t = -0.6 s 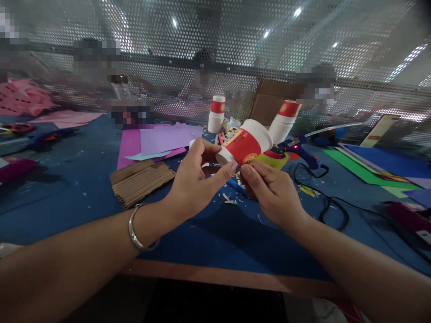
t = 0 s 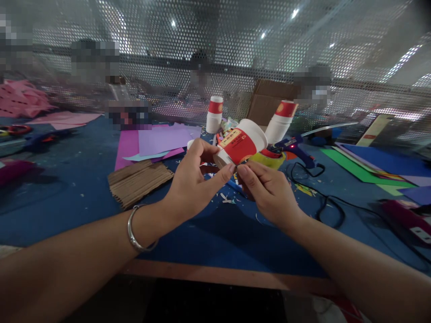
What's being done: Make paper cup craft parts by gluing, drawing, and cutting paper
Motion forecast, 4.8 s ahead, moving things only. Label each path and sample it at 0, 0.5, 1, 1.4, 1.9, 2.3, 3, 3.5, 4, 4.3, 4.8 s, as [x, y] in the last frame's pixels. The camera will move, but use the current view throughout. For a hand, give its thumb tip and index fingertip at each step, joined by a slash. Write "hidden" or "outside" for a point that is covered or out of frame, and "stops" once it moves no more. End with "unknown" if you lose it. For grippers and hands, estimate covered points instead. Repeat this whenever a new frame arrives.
red and white paper cup: [241, 144] [239, 145] [242, 169] [242, 169] [242, 169] [242, 167] [301, 81] [289, 102] stops
red and white paper cup: [191, 144] [191, 144] [191, 144] [191, 144] [191, 144] [198, 154] [196, 149] [199, 150] [204, 149] [225, 174] [192, 142]
small dark thread snips: [237, 167] [237, 168] [239, 162] [244, 156] [261, 144] [254, 165] [323, 67] [306, 85] [271, 93] [216, 107] [263, 126]
white round cup base: hidden hidden [222, 162] [218, 156] [209, 197] [205, 203] stops
left hand: [238, 167]/[219, 156] [238, 172]/[220, 159] [236, 174]/[222, 148] [230, 162]/[219, 148] [215, 201]/[212, 203] [203, 154]/[200, 139] [203, 157]/[196, 139] [208, 161]/[203, 143] [220, 161]/[212, 140] [240, 195]/[247, 164] [202, 142]/[194, 127]
right hand: [238, 167]/[248, 189] [237, 168]/[247, 189] [240, 162]/[249, 184] [245, 159]/[250, 177] [262, 144]/[265, 161] [245, 167]/[245, 163] [307, 77]/[313, 75] [293, 90]/[302, 89] unknown

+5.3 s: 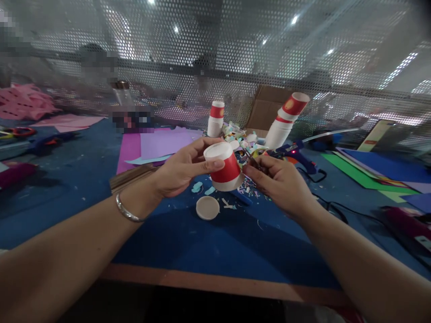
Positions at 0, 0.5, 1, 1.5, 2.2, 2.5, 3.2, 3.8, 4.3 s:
red and white paper cup: [224, 167] [231, 152] [238, 158] [228, 148] [232, 144] [230, 145] [231, 147] [231, 148] [232, 144]
small dark thread snips: [252, 161] [261, 158] [269, 154] [265, 153] [237, 169] [236, 169] [236, 171] [236, 172] [239, 174]
left hand: [227, 165]/[225, 146] [225, 168]/[215, 141] [228, 160]/[225, 156] [222, 162]/[215, 147] [233, 165]/[217, 143] [232, 164]/[215, 144] stops
right hand: [242, 166]/[250, 176] [247, 163]/[253, 171] [254, 160]/[258, 164] [260, 157]/[258, 161] [238, 169]/[238, 185] [237, 169]/[239, 184] [237, 169]/[238, 186] stops

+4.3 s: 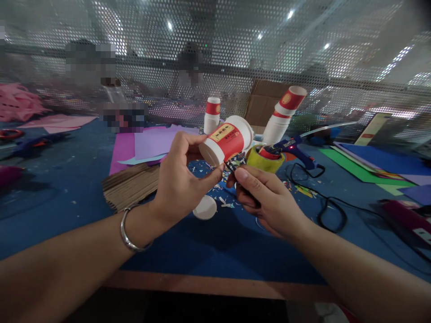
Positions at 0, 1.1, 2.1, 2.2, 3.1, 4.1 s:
red and white paper cup: [226, 141] [235, 150] [239, 148] [239, 148] [239, 149] [243, 146]
small dark thread snips: [234, 172] [244, 175] [240, 171] [240, 169] [237, 170] [239, 167]
left hand: [228, 167]/[209, 144] [235, 172]/[217, 149] [238, 171]/[219, 157] [235, 164]/[219, 155] [235, 165]/[222, 158] [234, 160]/[219, 152]
right hand: [233, 168]/[233, 188] [239, 156]/[239, 184] [239, 161]/[243, 187] [239, 160]/[242, 187] [237, 166]/[242, 193] [240, 164]/[245, 190]

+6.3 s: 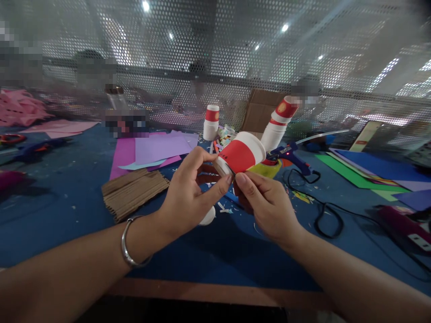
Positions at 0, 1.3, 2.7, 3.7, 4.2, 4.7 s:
left hand: [235, 186]/[223, 169] [233, 185]/[223, 167] [236, 179]/[223, 169] [235, 180]/[223, 164] [232, 178]/[222, 160] [236, 179]/[223, 170]

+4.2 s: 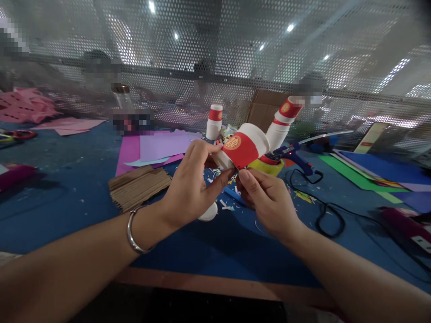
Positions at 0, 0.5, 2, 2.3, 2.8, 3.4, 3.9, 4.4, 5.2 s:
red and white paper cup: [242, 149] [244, 153] [245, 150] [245, 149] [243, 149] [246, 147] [243, 150] [237, 166] [262, 127]
small dark thread snips: [238, 172] [238, 174] [239, 173] [239, 171] [238, 172] [238, 173] [237, 173] [248, 159] [287, 124]
white round cup base: hidden hidden hidden hidden hidden hidden hidden [216, 155] [198, 152]
left hand: [234, 174]/[225, 157] [239, 175]/[226, 166] [234, 179]/[226, 159] [238, 167]/[221, 157] [238, 176]/[222, 157] [237, 176]/[223, 158] [237, 175]/[222, 160] [226, 161]/[211, 148] [195, 143]/[196, 141]
right hand: [239, 171]/[242, 194] [238, 172]/[242, 195] [242, 168]/[243, 194] [241, 169]/[243, 193] [240, 168]/[245, 194] [240, 170]/[244, 195] [239, 170]/[243, 195] [251, 157]/[247, 179] [273, 127]/[276, 127]

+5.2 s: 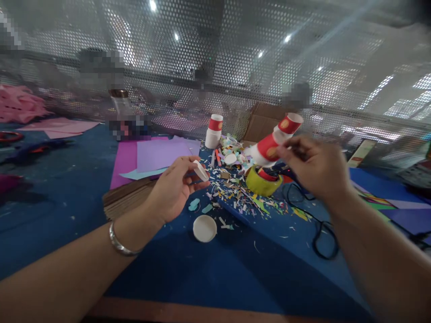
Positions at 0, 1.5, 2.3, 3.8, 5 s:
red and white paper cup: [266, 150] hidden [285, 145] stops
small dark thread snips: [290, 148] hidden [267, 200] [244, 204] [240, 212]
white round cup base: [201, 171] [205, 178] [218, 189] [232, 196] [232, 199]
left hand: [198, 162]/[199, 160] [201, 171]/[205, 167] [216, 183]/[225, 175] [237, 208]/[240, 189] [236, 215]/[242, 189]

